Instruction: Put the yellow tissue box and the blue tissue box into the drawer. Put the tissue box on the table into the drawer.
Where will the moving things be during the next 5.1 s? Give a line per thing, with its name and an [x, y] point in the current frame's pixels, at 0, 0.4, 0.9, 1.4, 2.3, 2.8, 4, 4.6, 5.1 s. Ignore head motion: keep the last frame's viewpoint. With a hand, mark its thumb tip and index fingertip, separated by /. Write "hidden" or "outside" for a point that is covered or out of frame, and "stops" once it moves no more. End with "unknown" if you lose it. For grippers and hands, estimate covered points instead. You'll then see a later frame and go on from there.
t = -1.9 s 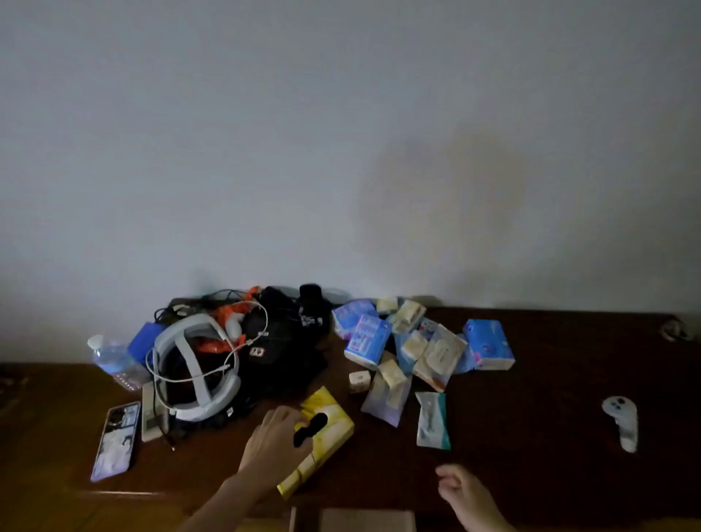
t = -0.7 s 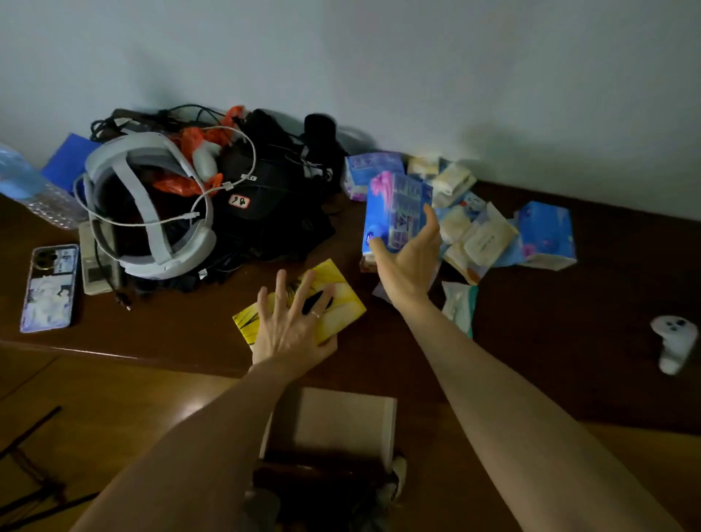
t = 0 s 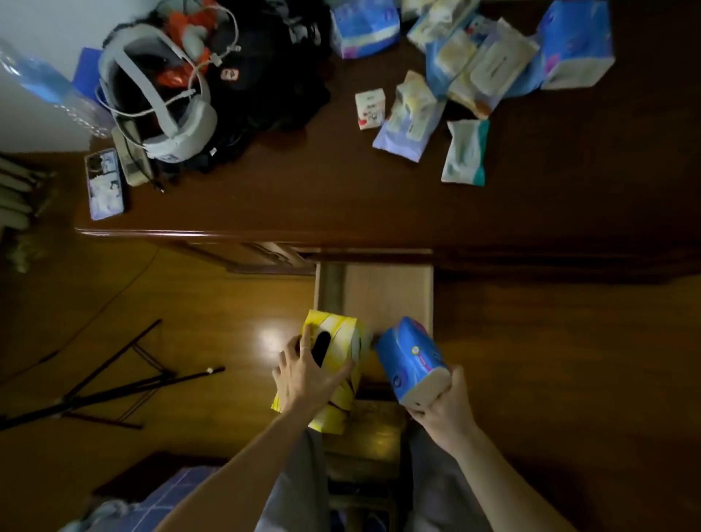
yellow tissue box: [326, 367] [339, 341] [351, 315] [342, 318] [333, 317] stops
blue tissue pack: [413, 362] [394, 341] [387, 308] [377, 317] [384, 309] [337, 276] [340, 282] stops
blue tissue pack: [576, 44] [576, 44] [576, 44] [576, 44] [576, 44] [576, 44] [576, 44] [576, 44] [571, 29]
left hand: [352, 357]/[307, 324] [358, 339]/[328, 314] [367, 303]/[348, 276] [356, 320]/[334, 294] [340, 320]/[334, 307] [339, 320]/[334, 312] [322, 268]/[320, 256] [410, 159]/[406, 120] [439, 122]/[447, 89]
right hand: [426, 377]/[430, 367] [407, 349]/[405, 344] [399, 306]/[394, 305] [391, 311]/[386, 316] [386, 302]/[411, 308] [339, 276]/[360, 261] [367, 262]/[362, 258] [470, 129]/[474, 120] [545, 48]/[589, 26]

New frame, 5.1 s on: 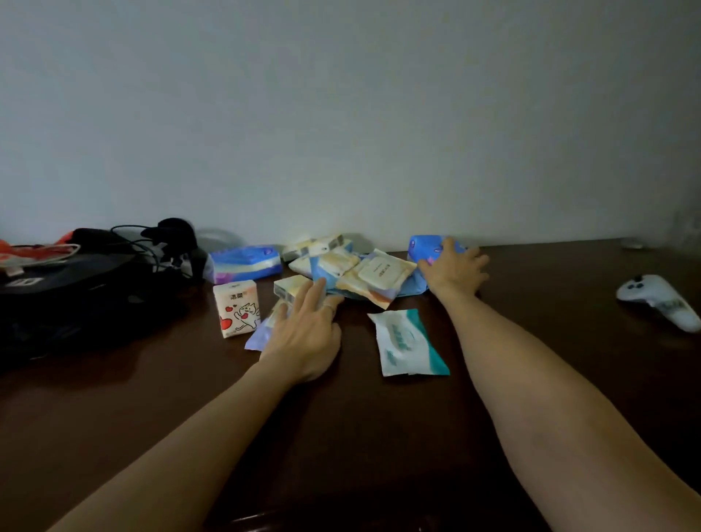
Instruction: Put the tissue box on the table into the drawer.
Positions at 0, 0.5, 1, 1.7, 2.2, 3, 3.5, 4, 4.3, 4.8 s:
blue tissue pack: [435, 252] [467, 312] outside outside outside outside outside outside outside outside
lilac and orange wet wipes pack: [279, 324] [274, 372] outside outside outside outside stops
left hand: [337, 321]/[339, 289] [322, 391]/[294, 341] outside outside outside outside outside outside outside outside
right hand: [421, 262]/[447, 246] [447, 331]/[494, 300] outside outside outside outside outside outside outside outside

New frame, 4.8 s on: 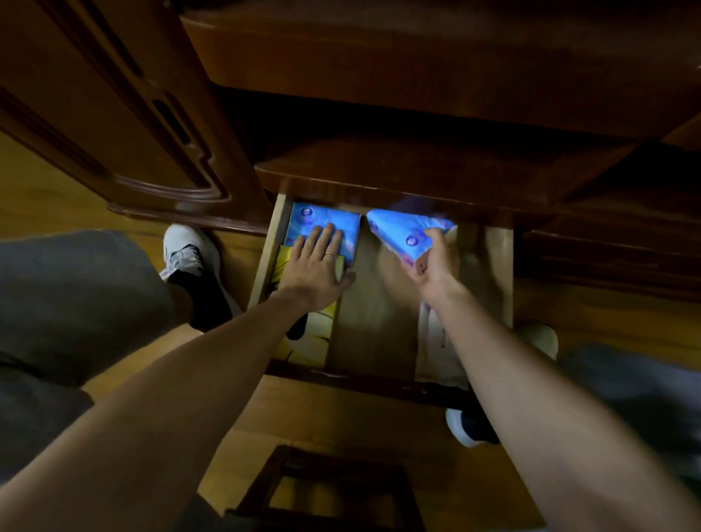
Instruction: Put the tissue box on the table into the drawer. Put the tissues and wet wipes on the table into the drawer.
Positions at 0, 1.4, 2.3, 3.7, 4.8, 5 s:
blue tissue pack: [409, 234] [363, 215] hidden hidden hidden hidden
left hand: [356, 267]/[336, 228] [345, 287]/[336, 235] [319, 276]/[311, 235] unknown
right hand: [422, 230]/[427, 232] [357, 216]/[377, 213] [327, 236]/[357, 219] unknown

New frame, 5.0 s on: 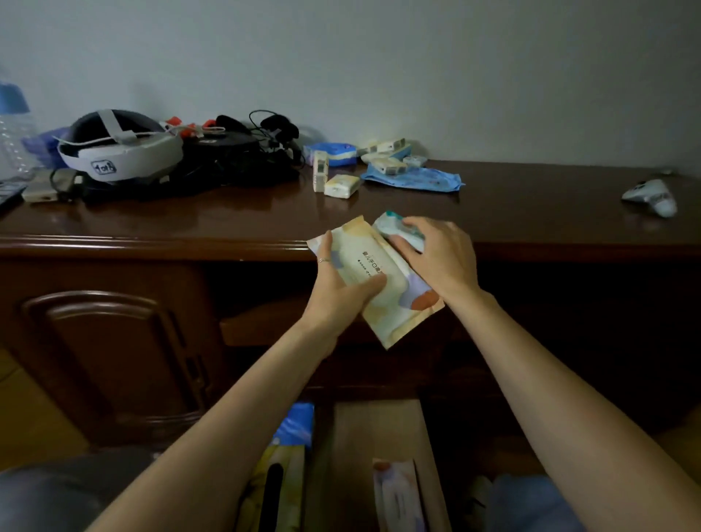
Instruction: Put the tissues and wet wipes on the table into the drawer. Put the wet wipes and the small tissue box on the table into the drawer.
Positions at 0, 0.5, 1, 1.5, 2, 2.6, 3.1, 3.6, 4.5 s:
lilac and orange wet wipes pack: [399, 497] [399, 497] [399, 497] [399, 497] [368, 500] stops
cream wet wipes pack: [376, 279] [327, 483] [339, 495] [326, 494] stops
white and teal wipes packet: [399, 229] [393, 445] [363, 505] [367, 481] [394, 521] [395, 496] [405, 508] [410, 515] [406, 507]
left hand: [382, 275]/[326, 230] [331, 492]/[320, 439] [315, 492]/[314, 471] [311, 504]/[306, 457] [321, 531]/[328, 495] [330, 511]/[335, 486] [334, 526]/[339, 500] outside/[362, 512] [304, 273]/[317, 265]
right hand: [395, 235]/[407, 215] [382, 453]/[400, 426] [347, 505]/[362, 470] [350, 487]/[361, 456] [370, 520]/[380, 477] [383, 503]/[397, 448] [402, 518]/[398, 486] [403, 517]/[389, 475] [405, 253]/[399, 224]

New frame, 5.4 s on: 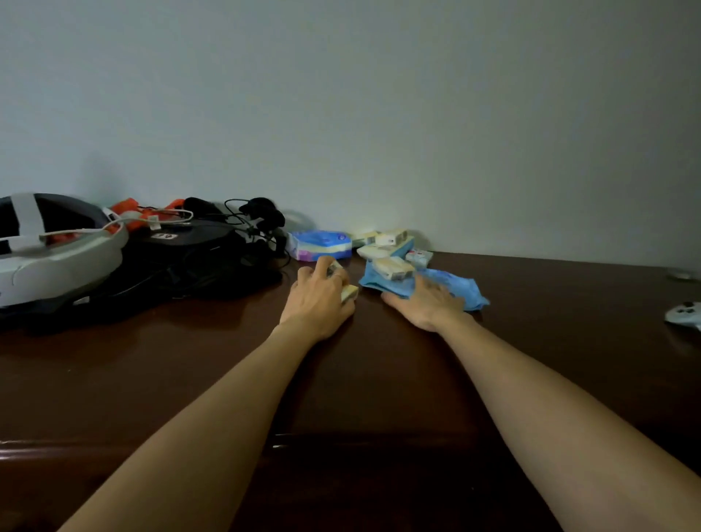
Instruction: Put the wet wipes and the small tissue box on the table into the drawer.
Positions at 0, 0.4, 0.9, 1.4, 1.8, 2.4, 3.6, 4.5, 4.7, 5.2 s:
light blue wet wipes pack: [425, 285] [424, 320] [433, 461] outside outside outside outside stops
white pocket tissue pack with red print: [333, 271] [331, 285] [224, 484] hidden hidden hidden hidden outside outside outside
pale yellow pocket tissue pack: [347, 292] [346, 306] [285, 519] outside outside outside outside outside outside outside
pale yellow pocket tissue pack: [393, 267] [387, 290] [406, 328] [430, 374] stops
left hand: [355, 298]/[345, 277] [342, 310]/[337, 286] [287, 447]/[291, 417] outside outside outside outside outside outside outside
right hand: [384, 292]/[417, 272] [410, 304]/[428, 317] [485, 386]/[480, 439] outside outside outside outside outside outside outside

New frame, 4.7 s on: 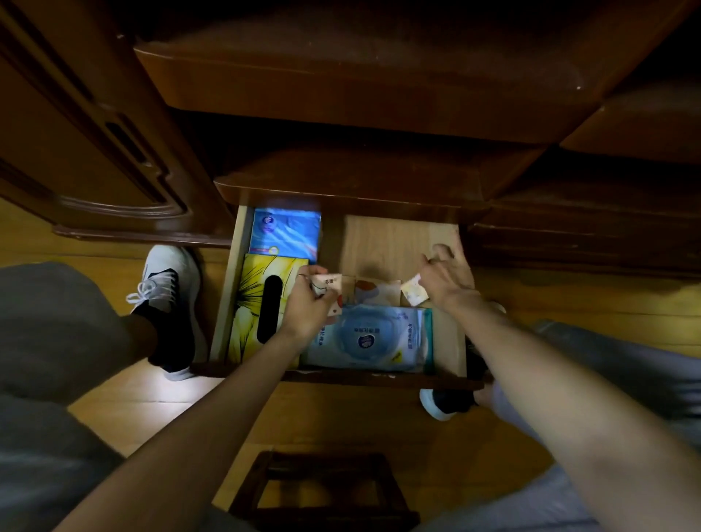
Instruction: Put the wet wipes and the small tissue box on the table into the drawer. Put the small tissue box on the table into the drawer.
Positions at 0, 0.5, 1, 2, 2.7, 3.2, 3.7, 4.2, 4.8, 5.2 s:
white pocket tissue pack with red print: [328, 292] [342, 290] [403, 264] [408, 270] [439, 296] [439, 296] [439, 296] [439, 296] [439, 296] hidden
pale yellow pocket tissue pack: outside outside outside outside outside outside outside outside [540, 18] [353, 263]
white pocket tissue pack with red print: outside outside outside outside outside outside outside outside [657, 21] [422, 283]
left hand: [333, 290]/[325, 273] [343, 294]/[332, 273] [357, 283]/[351, 267] [313, 297]/[308, 279] [319, 240]/[330, 220] unknown
right hand: [425, 277]/[426, 258] [417, 285]/[416, 273] [407, 270]/[414, 247] [421, 277]/[412, 252] [425, 239]/[408, 225] outside outside outside [589, 89]/outside [417, 305]/[425, 264]

